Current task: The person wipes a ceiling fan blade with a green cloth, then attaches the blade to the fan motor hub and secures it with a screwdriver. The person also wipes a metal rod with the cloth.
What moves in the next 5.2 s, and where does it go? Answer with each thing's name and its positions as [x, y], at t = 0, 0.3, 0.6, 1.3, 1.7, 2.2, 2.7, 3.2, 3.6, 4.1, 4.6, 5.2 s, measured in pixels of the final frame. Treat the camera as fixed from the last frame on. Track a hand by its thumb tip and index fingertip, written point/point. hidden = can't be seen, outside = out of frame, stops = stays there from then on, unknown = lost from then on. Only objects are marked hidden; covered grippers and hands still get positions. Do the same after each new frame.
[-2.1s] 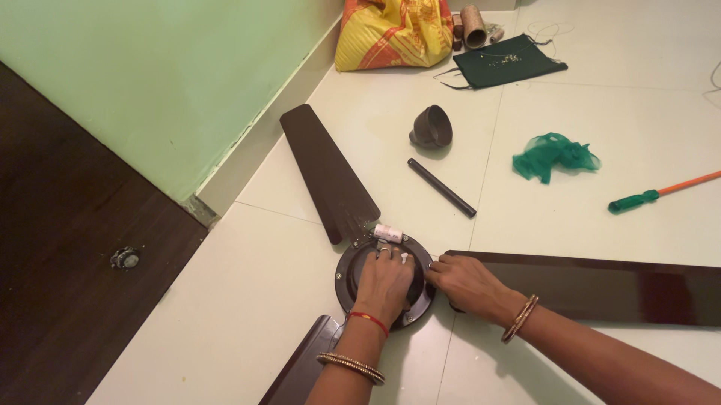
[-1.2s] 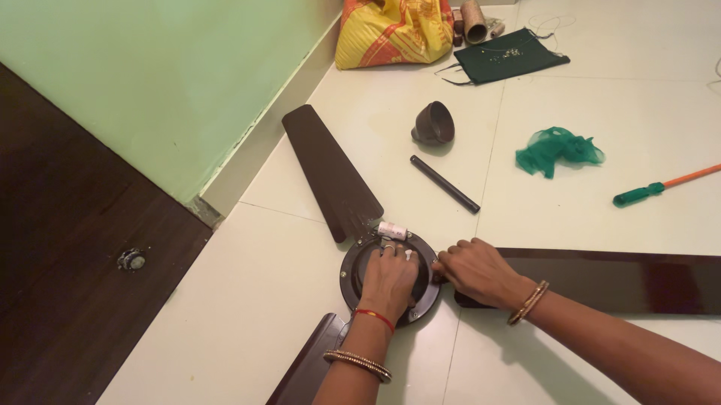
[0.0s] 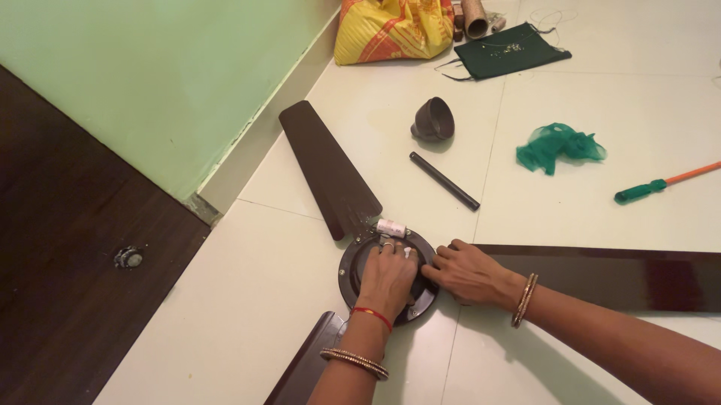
dark brown three-blade ceiling fan: [389, 278] [389, 277] [389, 277] [389, 278] [389, 278] [389, 278] [388, 279] [378, 277] [374, 268] stops
screwdriver with green handle and orange shaft: [691, 174] [691, 174] [691, 174] [691, 174] [691, 174] [691, 174] [691, 174] [691, 174] [702, 173] [685, 174] [639, 156] [503, 184]
left hand: [406, 297]/[406, 254] [407, 296]/[407, 256] [406, 295]/[408, 255] [407, 300]/[407, 256] [407, 300]/[408, 255] [407, 299]/[408, 254] [405, 297]/[408, 255] [404, 295]/[406, 259] [539, 234]/[534, 217] [641, 194]/[622, 179] [629, 164]/[608, 143] [477, 154]/[449, 135]
right hand: [448, 279]/[438, 272] [434, 277]/[443, 272] [450, 282]/[436, 271] [448, 279]/[438, 271] [447, 280]/[437, 269] [442, 278]/[437, 269] [442, 277]/[439, 268] [646, 226]/[642, 209] [700, 187]/[686, 176] [669, 195]/[650, 180] [635, 168]/[612, 144] [509, 162]/[511, 157]

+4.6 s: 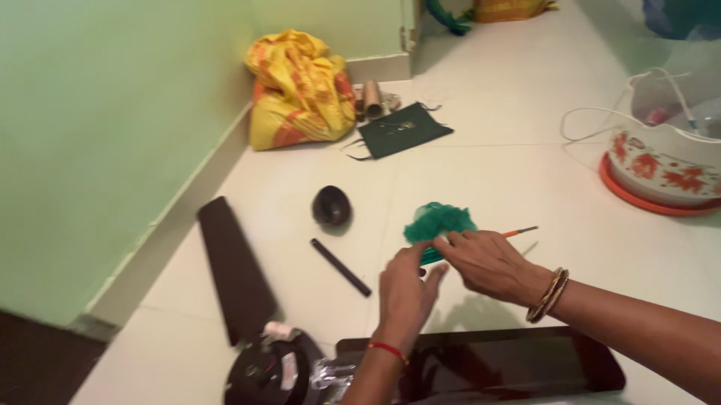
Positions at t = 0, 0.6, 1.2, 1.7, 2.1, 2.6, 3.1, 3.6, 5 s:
dark brown three-blade ceiling fan: [276, 372] [276, 372] [277, 375] [274, 382] [271, 385] [267, 389] outside outside [257, 399]
screwdriver with green handle and orange shaft: [475, 243] [313, 315] [289, 324] [292, 323] [293, 322] [290, 321] [288, 321] stops
left hand: [443, 267]/[428, 246] [253, 310]/[241, 284] [255, 356]/[261, 359] [254, 355]/[260, 358] [255, 356]/[261, 359] [258, 355]/[263, 357] [266, 337]/[262, 334] [269, 278]/[258, 274] [254, 354]/[259, 354]
right hand: [463, 261]/[440, 242] [281, 315]/[293, 302] [260, 326]/[273, 310] [262, 323]/[276, 308] [264, 324]/[279, 307] [257, 324]/[275, 306] [255, 328]/[279, 310] [262, 325]/[280, 304] [245, 338]/[276, 311]

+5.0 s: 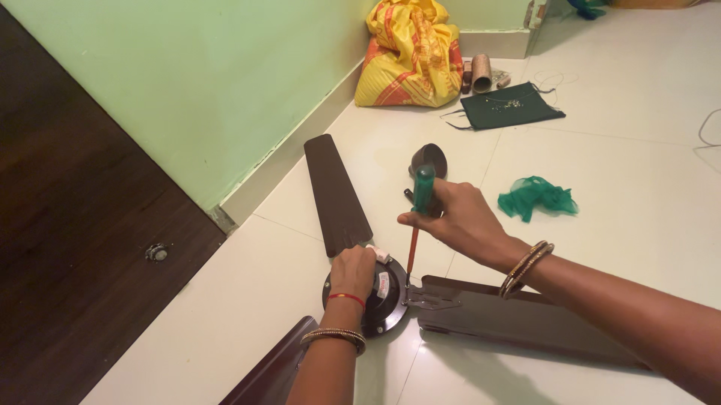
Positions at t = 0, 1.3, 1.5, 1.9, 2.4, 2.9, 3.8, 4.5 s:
screwdriver with green handle and orange shaft: [416, 230] [434, 246] [430, 242] [415, 236] [412, 232] [429, 249] [428, 277] [428, 277]
left hand: [362, 263]/[365, 264] [376, 260]/[378, 251] [362, 265]/[366, 262] [362, 266]/[361, 273] [365, 270]/[362, 275] [358, 270]/[360, 275] [397, 280]/[400, 267] [397, 272]/[401, 260]
right hand: [400, 222]/[422, 211] [440, 247]/[433, 235] [434, 246]/[429, 233] [415, 235]/[415, 223] [409, 227]/[422, 219] [435, 255]/[425, 239] [435, 278]/[426, 262] [434, 277]/[424, 260]

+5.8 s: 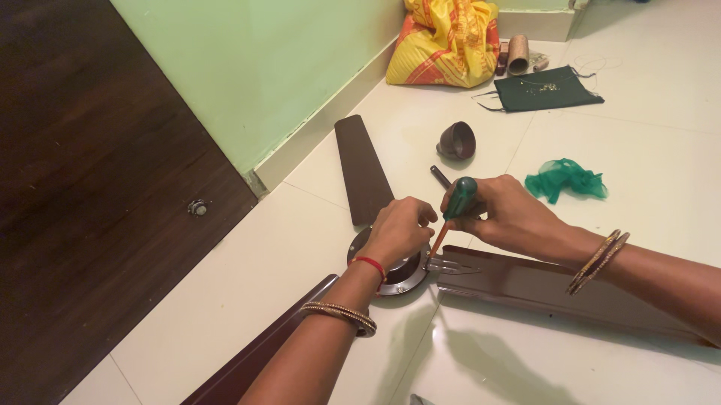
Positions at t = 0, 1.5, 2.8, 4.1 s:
screwdriver with green handle and orange shaft: [447, 225] [451, 212] [457, 208] [470, 216]
left hand: [429, 233]/[432, 219] [467, 211]/[450, 205] [422, 223]/[423, 203] [384, 234]/[386, 240]
right hand: [452, 227]/[450, 211] [454, 192]/[460, 167] [464, 190]/[461, 166] [488, 208]/[469, 189]

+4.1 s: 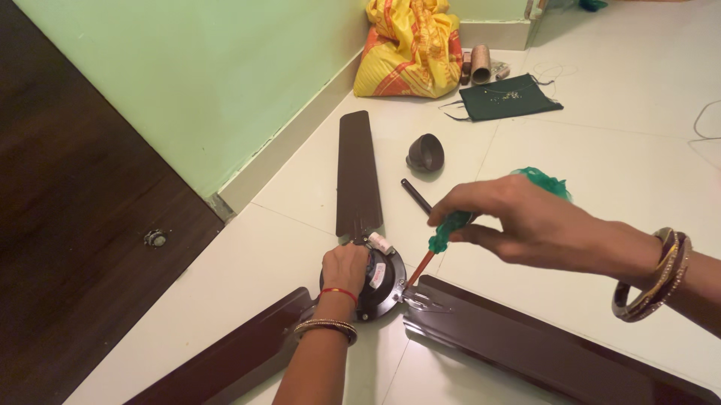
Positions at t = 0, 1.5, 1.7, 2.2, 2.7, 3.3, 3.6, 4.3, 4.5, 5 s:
screwdriver with green handle and orange shaft: [434, 250] [416, 258] [416, 258] [419, 254] [412, 250] [413, 261] [409, 247] [421, 241] [475, 206] [583, 196]
right hand: [452, 241]/[431, 221] [425, 249]/[412, 235] [428, 244]/[413, 227] [425, 241]/[419, 220] [405, 234]/[416, 213] [421, 256]/[412, 237] [402, 235]/[408, 212] [415, 220]/[432, 202] [508, 149]/[513, 135] [648, 159]/[654, 163]

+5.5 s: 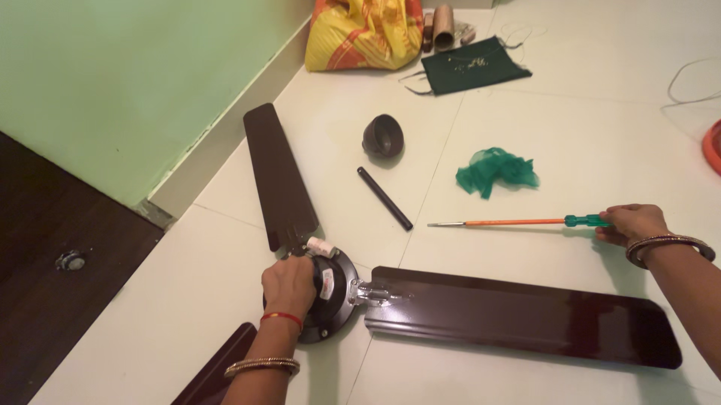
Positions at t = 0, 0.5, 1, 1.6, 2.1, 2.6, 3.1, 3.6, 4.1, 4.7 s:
dark brown three-blade ceiling fan: [312, 296] [310, 289] [322, 293] [329, 287] [329, 287] [329, 287] [329, 287] [322, 290] [312, 284] [312, 284]
screwdriver with green handle and orange shaft: [530, 222] [523, 220] [523, 220] [523, 220] [523, 220] [523, 220] [523, 220] [523, 220] [523, 227] [504, 217]
left hand: [297, 276]/[303, 278] [336, 250]/[340, 251] [306, 258]/[311, 263] [318, 270]/[310, 276] [318, 272]/[310, 277] [314, 272]/[311, 277] [317, 273]/[310, 278] [308, 271]/[310, 273] [378, 235]/[380, 234] [380, 206]/[379, 199]
right hand: [603, 214]/[606, 214] [571, 216]/[580, 200] [372, 286]/[367, 282] [362, 279]/[360, 276] [356, 280]/[358, 271] [369, 296]/[362, 287] [368, 295]/[361, 287] [392, 292]/[388, 277] [487, 238]/[495, 233] [413, 219]/[421, 209]

